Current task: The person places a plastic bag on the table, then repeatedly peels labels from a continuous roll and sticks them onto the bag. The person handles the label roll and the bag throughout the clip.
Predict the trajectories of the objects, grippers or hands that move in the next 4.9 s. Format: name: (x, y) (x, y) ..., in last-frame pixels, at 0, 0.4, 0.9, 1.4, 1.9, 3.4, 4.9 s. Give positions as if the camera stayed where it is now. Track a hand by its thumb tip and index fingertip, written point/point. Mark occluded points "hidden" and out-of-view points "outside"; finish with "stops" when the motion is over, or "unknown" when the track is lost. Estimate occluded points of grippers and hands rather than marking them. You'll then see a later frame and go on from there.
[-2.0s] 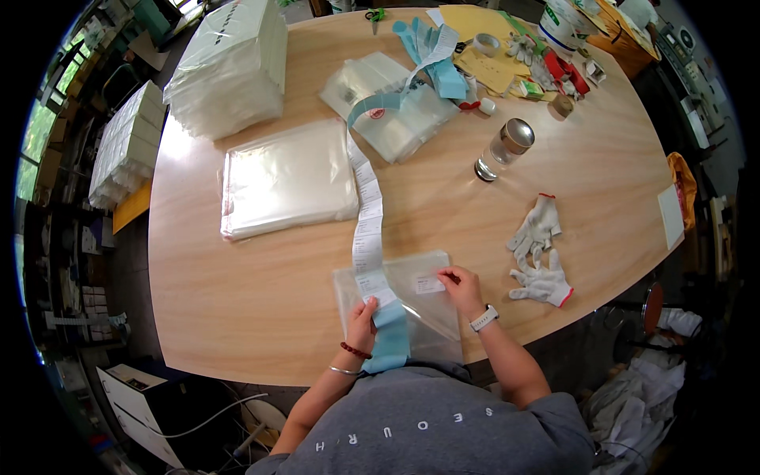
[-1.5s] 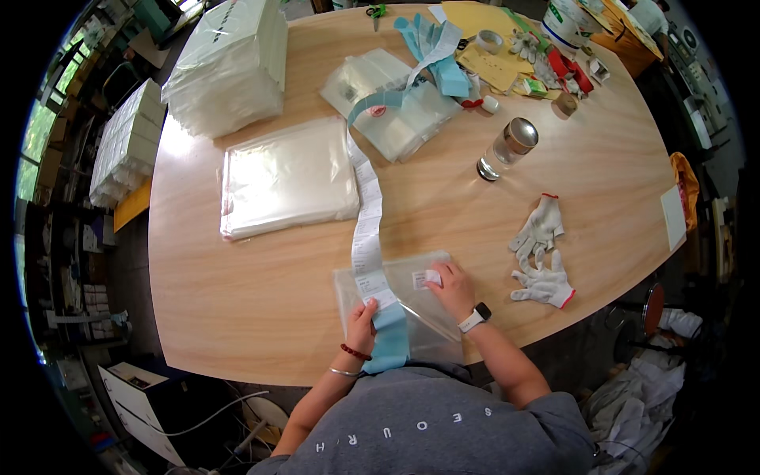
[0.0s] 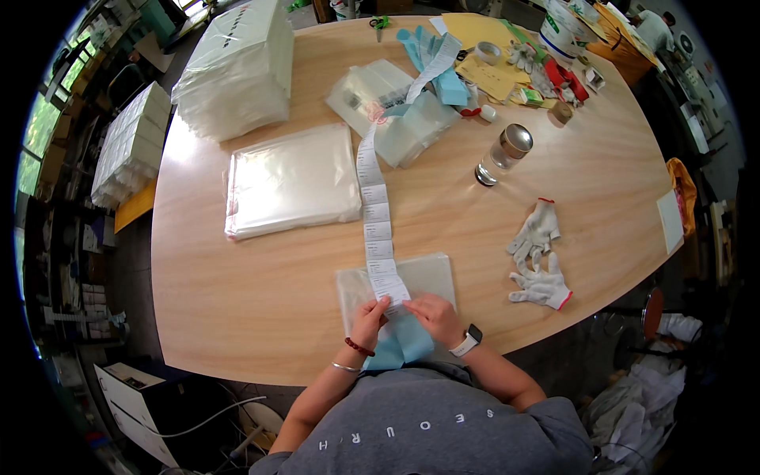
long strip of white labels on blue backing: (378, 220) (377, 216) (376, 216) (376, 210) (398, 212) (378, 205) (390, 206)
thin stack of clear plastic bags: (422, 285) (423, 310) (422, 309) (422, 310) (390, 288) (421, 310) (420, 305)
small white label: (398, 304) (433, 283) (424, 280) (427, 279) hidden hidden hidden
right hand: (413, 313)/(406, 305) (441, 286)/(440, 280) (432, 277)/(434, 269) (442, 266)/(445, 262) (420, 300)/(420, 312) (446, 283)/(446, 280) (435, 281)/(432, 282)

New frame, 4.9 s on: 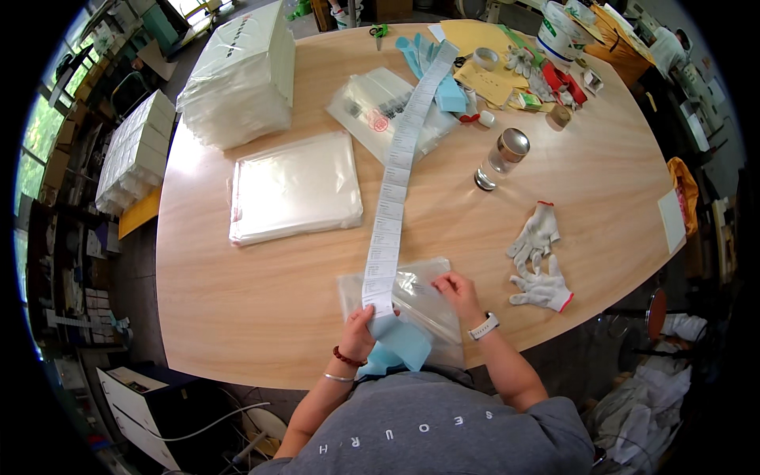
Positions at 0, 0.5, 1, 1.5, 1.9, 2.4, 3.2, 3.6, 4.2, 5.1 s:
thin stack of clear plastic bags: (420, 309) (420, 284) (415, 300) (421, 312) (421, 311) (413, 312) (421, 287) (416, 295) (420, 311) (421, 312)
small white label: hidden (398, 309) (413, 296) (427, 283) (428, 282) hidden hidden hidden hidden hidden
small white label: hidden hidden hidden hidden hidden hidden (398, 309) (395, 336) (426, 284) (426, 284)
left hand: (371, 307)/(385, 304) (388, 306)/(396, 303) (375, 303)/(384, 304) (374, 306)/(384, 307) (374, 307)/(384, 308) (354, 305)/(372, 299) (385, 299)/(395, 303) (377, 298)/(389, 301) (375, 305)/(386, 307) (371, 303)/(384, 305)
right hand: (435, 285)/(432, 286) (409, 309)/(408, 300) (432, 314)/(429, 310) (437, 278)/(437, 273) (438, 267)/(443, 262) (421, 296)/(422, 300) (411, 315)/(409, 304) (419, 336)/(413, 335) (437, 276)/(437, 273) (440, 268)/(442, 265)

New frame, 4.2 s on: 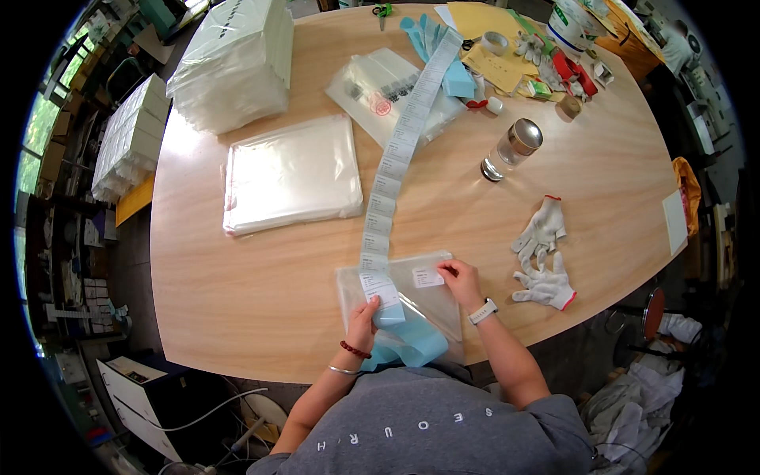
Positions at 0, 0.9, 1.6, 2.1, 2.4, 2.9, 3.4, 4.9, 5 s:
long strip of white labels on blue backing: (381, 208) (380, 203) (398, 206) (381, 209) (382, 207) (384, 209) (387, 205) (398, 207) (400, 207)
thin stack of clear plastic bags: (422, 306) (422, 307) (423, 283) (419, 302) (421, 306) (422, 307) (421, 304) (428, 273) (428, 273)
small white label: hidden hidden (399, 308) (418, 288) (428, 276) (427, 277) (431, 281) hidden hidden
right hand: (440, 269)/(440, 266) (443, 262)/(445, 259) (411, 309)/(408, 296) (439, 303)/(437, 296) (440, 272)/(439, 267) (437, 265)/(445, 251) (440, 264)/(443, 262) (403, 302)/(410, 291) (401, 306)/(408, 293)

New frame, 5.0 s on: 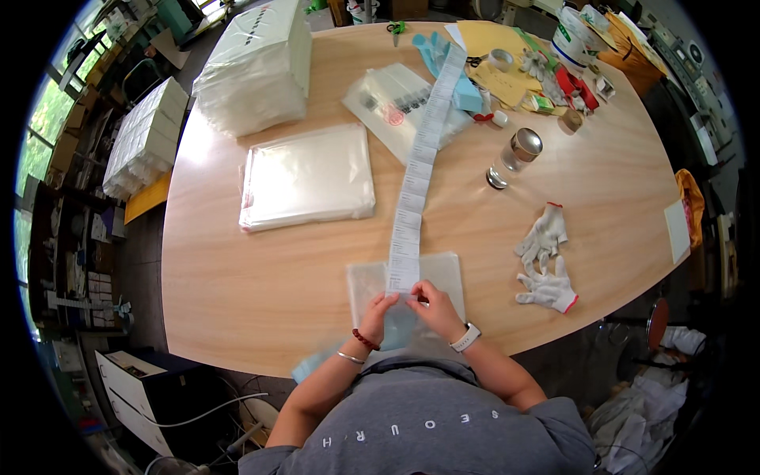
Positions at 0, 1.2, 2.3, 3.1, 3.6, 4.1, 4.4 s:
long strip of white labels on blue backing: (410, 208) (395, 212) (397, 205) (397, 210) (403, 208) (402, 210) (391, 213)
thin stack of clear plastic bags: (435, 271) (432, 305) (426, 303) (409, 305) (433, 279) (433, 279) (426, 287)
small white label: (401, 297) (437, 276) hidden hidden hidden hidden hidden
small white label: hidden hidden hidden hidden hidden (412, 303) (409, 326)
left hand: (392, 291)/(401, 291) (391, 300)/(400, 299) (391, 301)/(402, 300) (352, 307)/(372, 303) (401, 300)/(410, 295) (400, 292)/(408, 300) (391, 291)/(403, 298)
right hand: (409, 301)/(415, 289) (448, 269)/(447, 267) (436, 293)/(437, 290) (426, 309)/(431, 304) (422, 309)/(426, 303) (426, 310)/(424, 300) (431, 329)/(429, 323)

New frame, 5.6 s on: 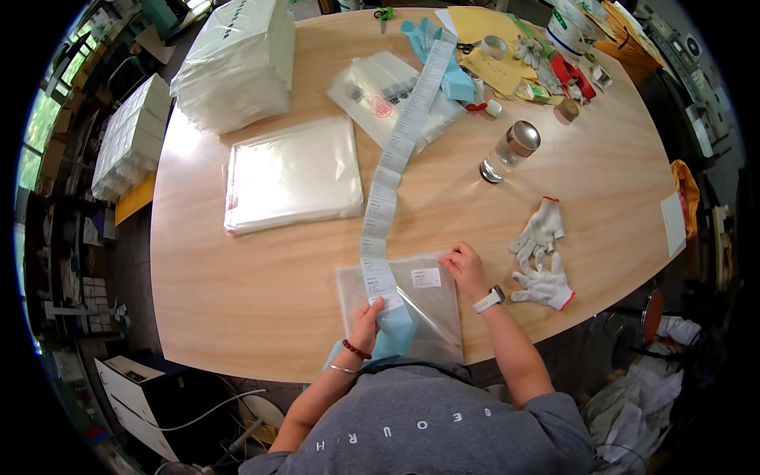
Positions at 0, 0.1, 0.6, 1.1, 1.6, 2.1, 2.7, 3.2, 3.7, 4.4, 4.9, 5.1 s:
thin stack of clear plastic bags: (423, 309) (423, 310) (426, 274) (419, 282) (422, 308) (422, 309) (412, 296) (423, 278) (427, 309) stops
small white label: hidden hidden (400, 298) (399, 318) (427, 278) (425, 278) hidden hidden hidden hidden hidden hidden
small white label: hidden hidden hidden hidden hidden hidden hidden (402, 301) (433, 286) (428, 277) stops
left hand: (379, 298)/(389, 301) (379, 299)/(390, 301) (395, 300)/(402, 296) (381, 291)/(394, 294) (374, 293)/(383, 302) (373, 297)/(384, 298) (375, 297)/(393, 296) (391, 294)/(399, 294) (379, 293)/(388, 293) stops
right hand: (442, 261)/(447, 259) (444, 264)/(449, 261) (416, 302)/(415, 293) (417, 325)/(409, 320) (440, 272)/(439, 268) (437, 264)/(445, 252) (420, 308)/(422, 308) (417, 304)/(417, 298) (447, 279)/(446, 276) (440, 263)/(446, 253) (446, 260)/(449, 259) (443, 270)/(445, 267)

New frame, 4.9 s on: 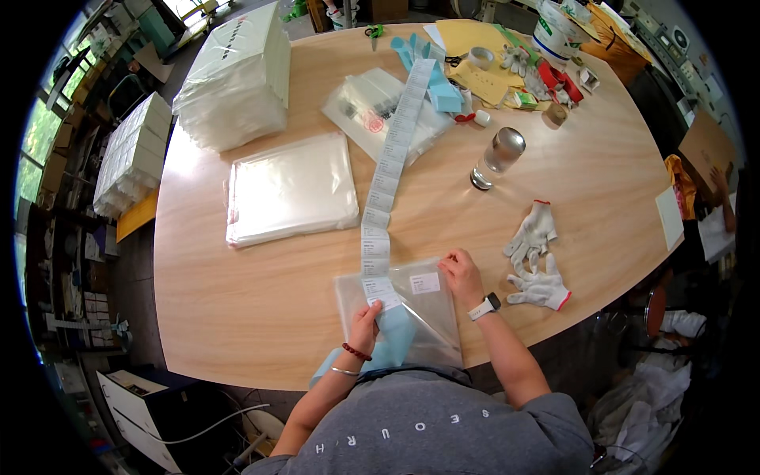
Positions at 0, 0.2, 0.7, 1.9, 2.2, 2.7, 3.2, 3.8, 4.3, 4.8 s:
long strip of white labels on blue backing: (379, 208) (381, 208) (388, 212) (380, 218) (383, 213) (382, 214) (392, 216) (381, 221) (381, 222) (383, 215)
thin stack of clear plastic bags: (423, 313) (420, 310) (423, 277) (421, 313) (423, 312) (419, 313) (421, 281) (413, 297) (421, 313) (421, 312)
small white label: hidden hidden (401, 306) (424, 284) (424, 283) hidden hidden hidden hidden hidden
small white label: hidden hidden hidden hidden hidden hidden (398, 305) (413, 293) (425, 284) (425, 282)
right hand: (441, 266)/(444, 265) (438, 275)/(440, 273) (411, 307)/(412, 294) (435, 271)/(443, 259) (438, 266)/(443, 263) (431, 287)/(430, 288) (410, 309)/(408, 293) (432, 315)/(428, 306) (434, 281)/(435, 274) (436, 267)/(441, 261)

